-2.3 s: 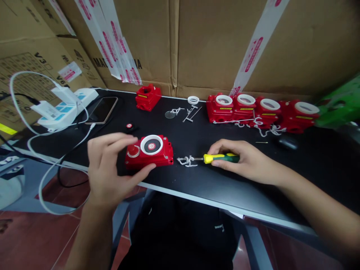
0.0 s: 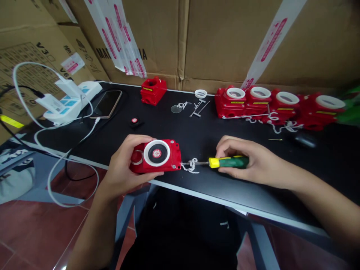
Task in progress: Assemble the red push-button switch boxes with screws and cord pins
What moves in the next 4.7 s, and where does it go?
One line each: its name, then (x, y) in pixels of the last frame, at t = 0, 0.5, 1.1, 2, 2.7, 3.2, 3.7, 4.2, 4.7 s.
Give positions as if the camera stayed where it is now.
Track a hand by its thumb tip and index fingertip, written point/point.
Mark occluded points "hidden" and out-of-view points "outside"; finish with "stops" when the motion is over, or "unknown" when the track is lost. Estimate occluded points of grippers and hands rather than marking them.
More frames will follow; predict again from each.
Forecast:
red switch box with white ring and black button: (156, 157) (155, 157) (156, 159) (156, 159) (156, 159) (157, 161) (156, 165) (157, 157) (154, 147)
green and yellow screwdriver: (222, 162) (222, 160) (223, 160) (224, 164) (223, 166) (225, 167) (217, 171) (230, 166) (266, 142)
white cord: (191, 166) (192, 162) (193, 164) (194, 169) (194, 163) (194, 170) (197, 175) (204, 165) (193, 154)
left hand: (162, 170)/(152, 142) (163, 171)/(152, 143) (163, 172)/(151, 144) (163, 173)/(151, 143) (164, 173)/(153, 143) (165, 175)/(155, 144) (164, 178)/(156, 148) (164, 172)/(154, 143) (160, 161)/(144, 131)
right hand: (219, 173)/(219, 163) (220, 162)/(220, 160) (219, 171)/(218, 159) (218, 175)/(216, 164) (217, 175)/(211, 162) (218, 178)/(218, 169) (214, 178)/(219, 186) (223, 176)/(222, 175) (240, 152)/(244, 148)

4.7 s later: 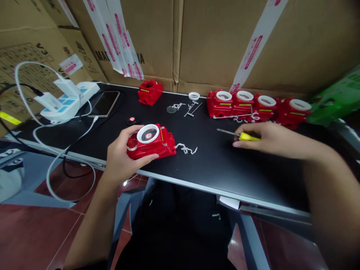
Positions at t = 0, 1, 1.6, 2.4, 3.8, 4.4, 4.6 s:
red switch box with white ring and black button: (151, 143) (153, 144) (142, 132) stops
green and yellow screwdriver: (247, 137) (211, 137) (217, 137) (222, 137) stops
white cord: (186, 149) (192, 152) (190, 148) (183, 146) (180, 155) (175, 154) (165, 151)
thin white cord pin: (196, 110) (196, 110) (196, 110) (196, 110) (196, 110) (196, 107) (209, 104)
left hand: (157, 155)/(142, 128) (158, 155)/(149, 130) (197, 159)/(198, 151) (181, 145)/(181, 143) (187, 154)/(188, 161) (175, 153)/(179, 158) (165, 152)/(171, 157)
right hand: (227, 146)/(231, 143) (200, 146)/(200, 138) (216, 139)/(210, 132) (184, 151)/(178, 146) (201, 113)/(197, 115) (200, 111)/(199, 110) (213, 101)/(213, 102)

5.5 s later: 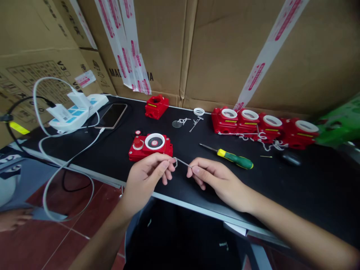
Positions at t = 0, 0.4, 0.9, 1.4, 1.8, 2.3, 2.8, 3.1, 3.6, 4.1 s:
white cord: (175, 162) (174, 164) (173, 163) (173, 164) (172, 164) (172, 164) (172, 164) (172, 164) (165, 172) (178, 168)
thin white cord pin: (184, 164) (183, 167) (183, 165) (183, 166) (183, 166) (182, 166) (182, 166) (182, 168) (182, 175) (193, 163)
left hand: (169, 161)/(175, 164) (169, 162)/(174, 168) (170, 167)/(174, 168) (170, 167)/(174, 169) (170, 168)/(171, 170) (170, 168)/(171, 170) (169, 165)/(173, 163) (171, 167)/(173, 168) (160, 162)/(163, 165) (171, 182)/(176, 183)
right hand: (190, 167)/(189, 178) (191, 168)/(186, 177) (192, 168)/(187, 174) (194, 169)/(189, 171) (196, 169)/(191, 171) (195, 169)/(189, 171) (195, 170)/(187, 171) (195, 171)/(188, 170) (194, 178)/(189, 176) (202, 164)/(199, 163)

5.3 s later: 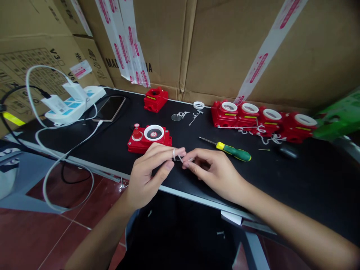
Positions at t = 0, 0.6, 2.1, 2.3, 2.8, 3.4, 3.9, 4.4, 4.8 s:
white cord: (176, 156) (175, 156) (190, 164) (190, 163) (190, 162) (176, 159) (179, 164) (180, 163) (184, 159)
left hand: (172, 163)/(184, 151) (177, 165)/(184, 154) (182, 173)/(189, 168) (182, 172)/(186, 175) (184, 177)/(187, 182) (171, 162)/(181, 162) (178, 169)/(185, 169) (180, 171)/(182, 171) (179, 171)/(182, 171)
right hand: (185, 163)/(182, 166) (193, 165)/(180, 161) (198, 161)/(192, 158) (200, 157)/(193, 157) (201, 151)/(195, 152) (188, 170)/(186, 177) (188, 176)/(183, 173) (193, 165)/(191, 167) (198, 153)/(195, 155)

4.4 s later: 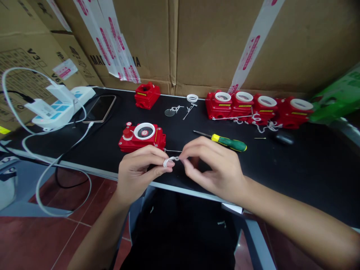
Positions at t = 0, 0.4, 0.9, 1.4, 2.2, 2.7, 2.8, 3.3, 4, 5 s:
white cord: (172, 159) (176, 155) (175, 152) (176, 166) (175, 163) (177, 162) (177, 162) (174, 157) stops
left hand: (173, 167)/(174, 167) (172, 167)/(175, 167) (174, 165)/(179, 167) (175, 173)/(178, 172) (173, 167)/(174, 169) (175, 165)/(174, 165) (174, 164)/(176, 160) (172, 159)/(174, 160) (173, 161)/(175, 163) (171, 159)/(172, 160)
right hand: (185, 160)/(182, 162) (190, 147)/(187, 150) (180, 177)/(175, 177) (180, 165)/(177, 167) (178, 166)/(174, 167) (182, 168)/(181, 170) (180, 167)/(180, 170) (172, 165)/(177, 165) (175, 169)/(181, 165) (176, 165)/(176, 165)

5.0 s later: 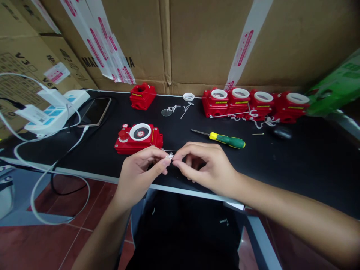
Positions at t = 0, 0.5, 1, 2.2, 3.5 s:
white cord: (171, 156) (173, 157) (177, 157) (181, 157) (178, 135)
left hand: (169, 160)/(170, 162) (172, 163)/(173, 163) (173, 161)/(176, 161) (171, 167)/(167, 178) (135, 153)/(123, 135)
right hand: (174, 166)/(174, 166) (171, 167)/(176, 163) (180, 164)/(184, 159) (189, 156)/(193, 156) (202, 143)/(203, 151)

